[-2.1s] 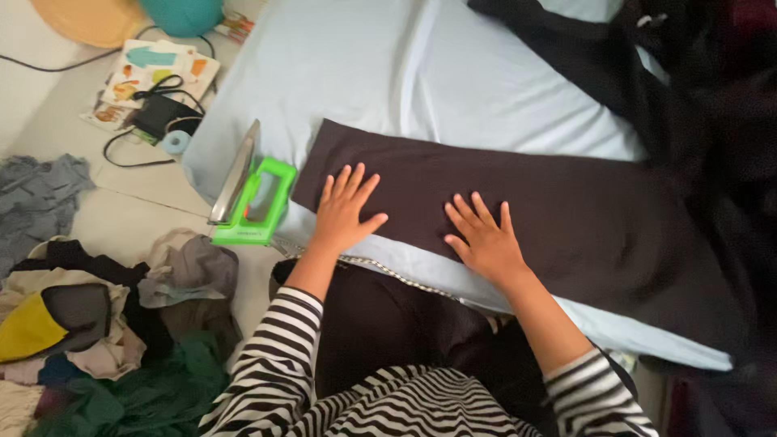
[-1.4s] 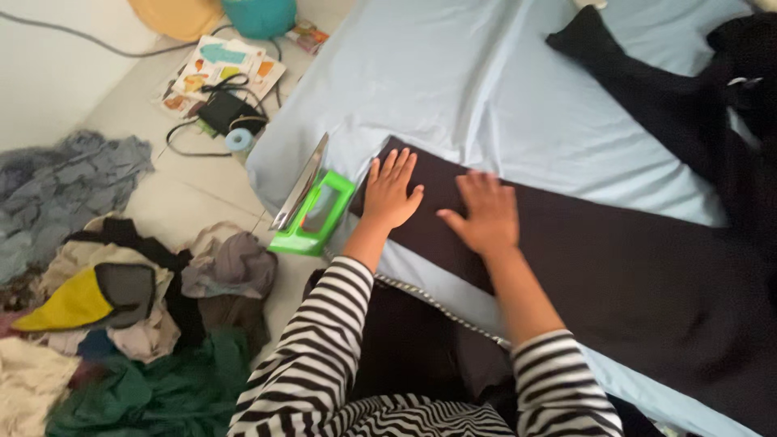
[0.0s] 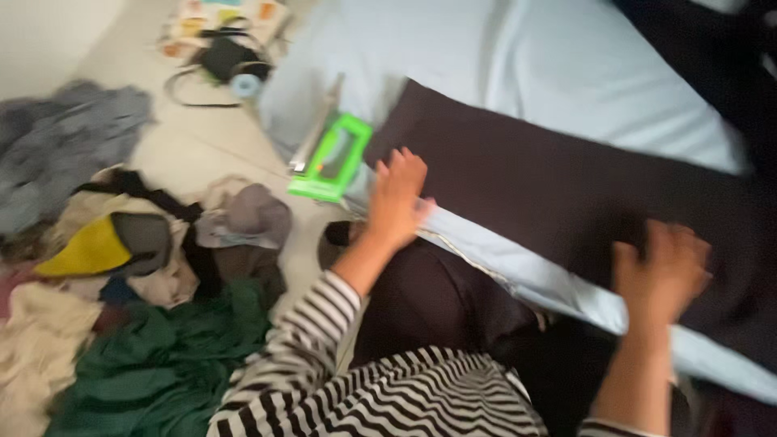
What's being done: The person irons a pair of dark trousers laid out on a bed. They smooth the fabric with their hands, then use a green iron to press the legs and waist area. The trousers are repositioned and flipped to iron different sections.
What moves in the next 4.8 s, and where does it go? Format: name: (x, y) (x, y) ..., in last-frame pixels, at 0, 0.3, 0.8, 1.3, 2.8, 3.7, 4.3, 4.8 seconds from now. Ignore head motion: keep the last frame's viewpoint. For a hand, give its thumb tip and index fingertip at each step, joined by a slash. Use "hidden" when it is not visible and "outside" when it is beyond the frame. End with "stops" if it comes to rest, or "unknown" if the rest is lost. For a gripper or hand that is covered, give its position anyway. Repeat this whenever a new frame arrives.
green clothes iron: (329, 149) (329, 149) (307, 191) (499, 160) (400, 154) (436, 115) (450, 123) (495, 160)
left hand: (431, 203)/(417, 157) (434, 327)/(437, 290) (416, 322)/(419, 300) (376, 153)/(366, 143) (344, 167)/(344, 166) (388, 194)/(380, 163) (387, 194)/(378, 162) (405, 130)/(408, 100)
right hand: (621, 245)/(650, 225) (348, 181)/(361, 158) (328, 196)/(325, 178) (496, 143)/(528, 127) (380, 155)/(408, 140) (404, 99)/(435, 89) (416, 97)/(445, 89) (449, 141)/(474, 125)

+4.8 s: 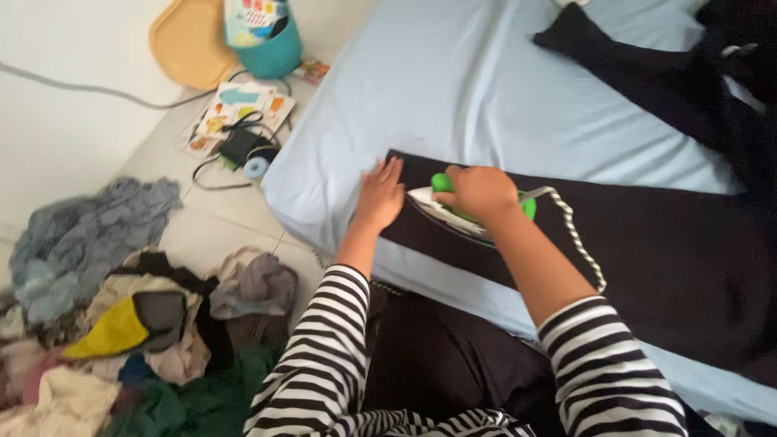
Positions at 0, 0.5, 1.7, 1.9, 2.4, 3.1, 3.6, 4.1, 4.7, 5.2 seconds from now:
green clothes iron: (471, 210) (527, 210) (776, 265) (771, 266) outside outside outside (652, 302) (616, 311) (456, 244)
left hand: (399, 186)/(401, 160) (397, 183)/(396, 156) (405, 180)/(402, 151) (442, 165)/(433, 155) (746, 195)/(735, 187) (653, 236)/(675, 199) (618, 249)/(634, 207) (460, 247)/(468, 197) (373, 208)/(378, 177) (355, 202)/(367, 179)
right hand: (436, 194)/(458, 179) (491, 184)/(522, 176) (751, 215)/outside (752, 226)/outside outside outside (765, 238)/outside (615, 293)/(635, 278) (569, 303)/(605, 287) (410, 241)/(439, 227)

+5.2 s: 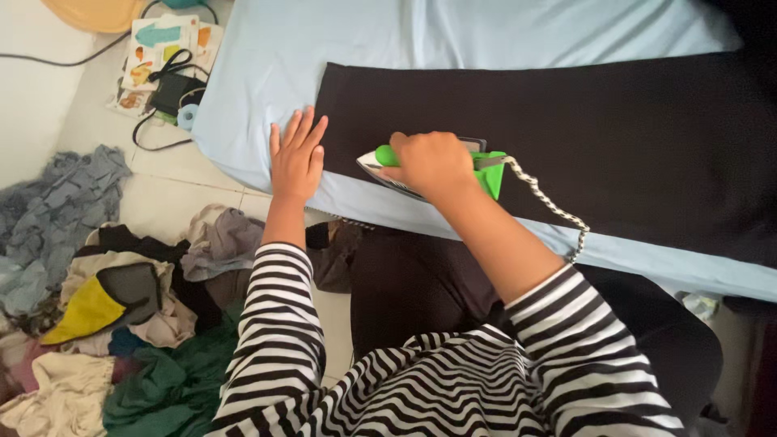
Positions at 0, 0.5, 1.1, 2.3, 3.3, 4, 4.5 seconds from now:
green clothes iron: (430, 170) (459, 182) (422, 181) (470, 139) outside outside (753, 152)
left hand: (318, 148)/(325, 120) (315, 147)/(322, 123) (311, 146)/(318, 126) (310, 145)/(316, 124) (626, 199)/(637, 139) (640, 218)/(671, 195) (593, 264)/(611, 252)
right hand: (379, 177)/(408, 155) (407, 183)/(437, 162) (369, 187)/(394, 165) (428, 118)/(453, 101) outside (738, 159)/outside (707, 134)/(756, 117)

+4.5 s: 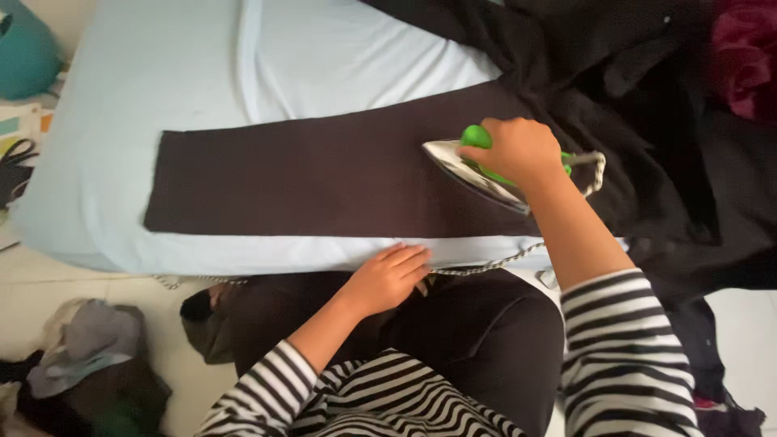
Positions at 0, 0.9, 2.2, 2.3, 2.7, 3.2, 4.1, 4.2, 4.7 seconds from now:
green clothes iron: (492, 168) (405, 221) (206, 182) (212, 183) (292, 168) (478, 140) (443, 206) (414, 215) (393, 194)
left hand: (415, 282)/(426, 268) (174, 223)/(184, 230) (150, 239)/(155, 238) (150, 239)/(148, 236) (147, 236)/(141, 233) (257, 206)/(231, 169) (299, 185)/(277, 141) (293, 188)/(272, 143) (166, 212)/(141, 171)
right hand: (458, 159)/(487, 141) (368, 225)/(392, 201) (150, 179)/(182, 157) (154, 180)/(186, 158) (246, 156)/(280, 139) (451, 105)/(491, 107) (412, 208)/(432, 184) (382, 227)/(402, 198) (359, 187)/(391, 160)

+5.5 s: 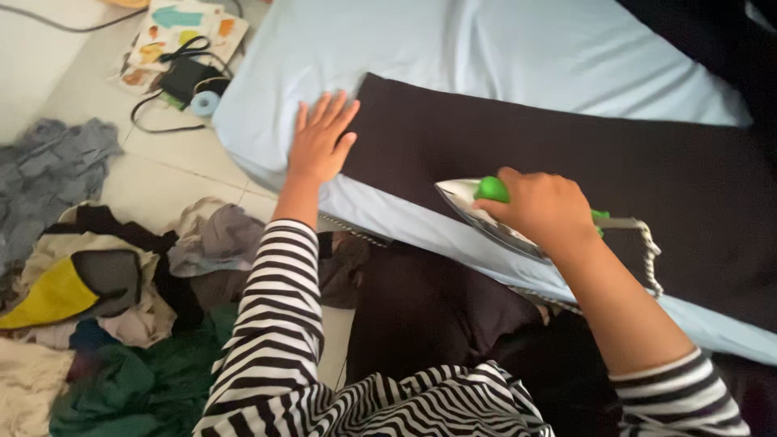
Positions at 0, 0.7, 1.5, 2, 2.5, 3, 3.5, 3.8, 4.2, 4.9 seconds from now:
green clothes iron: (520, 216) (418, 177) (408, 117) (499, 167) (757, 207) (762, 178) (757, 184) (770, 259) (695, 247) (592, 233)
left hand: (351, 135)/(354, 101) (334, 133)/(329, 109) (342, 150)/(315, 115) (335, 144)/(316, 96) (555, 200)/(561, 143) (565, 217)/(569, 158) (563, 213)/(570, 154) (560, 207)/(565, 151) (553, 194)/(560, 150) (402, 167)/(389, 119)
right hand: (467, 206)/(498, 187) (375, 163)/(409, 151) (367, 91)/(397, 80) (463, 139)/(500, 128) (746, 160)/outside (745, 130)/outside (742, 135)/outside (736, 231)/(767, 227) (664, 226)/(694, 210) (558, 226)/(584, 206)

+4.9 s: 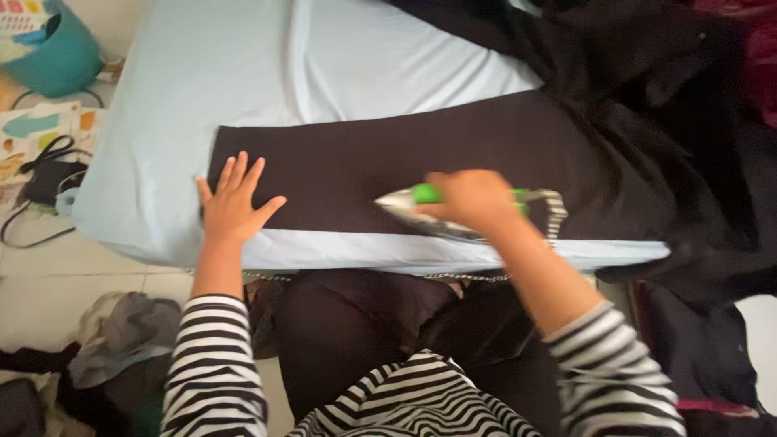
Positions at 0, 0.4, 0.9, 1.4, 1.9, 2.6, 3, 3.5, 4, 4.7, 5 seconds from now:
green clothes iron: (449, 211) (393, 163) (341, 155) (302, 148) (369, 149) (428, 174) (384, 193) (444, 224) (291, 212) (626, 203) (593, 184)
left hand: (283, 201)/(259, 162) (278, 202)/(258, 165) (276, 204)/(253, 168) (275, 204)/(238, 163) (273, 203)/(238, 160) (276, 194)/(248, 153) (254, 192)/(241, 162) (203, 219)/(201, 192) (209, 215)/(205, 187) (215, 198)/(206, 169) (414, 208)/(403, 161)
right hand: (417, 214)/(439, 191) (350, 144)/(385, 132) (300, 150)/(326, 129) (260, 148)/(284, 125) (332, 143)/(356, 124) (395, 158)/(418, 145) (349, 189)/(377, 169) (415, 217)/(448, 195) (242, 224)/(267, 202) (615, 159)/(652, 168) (576, 155)/(612, 155)

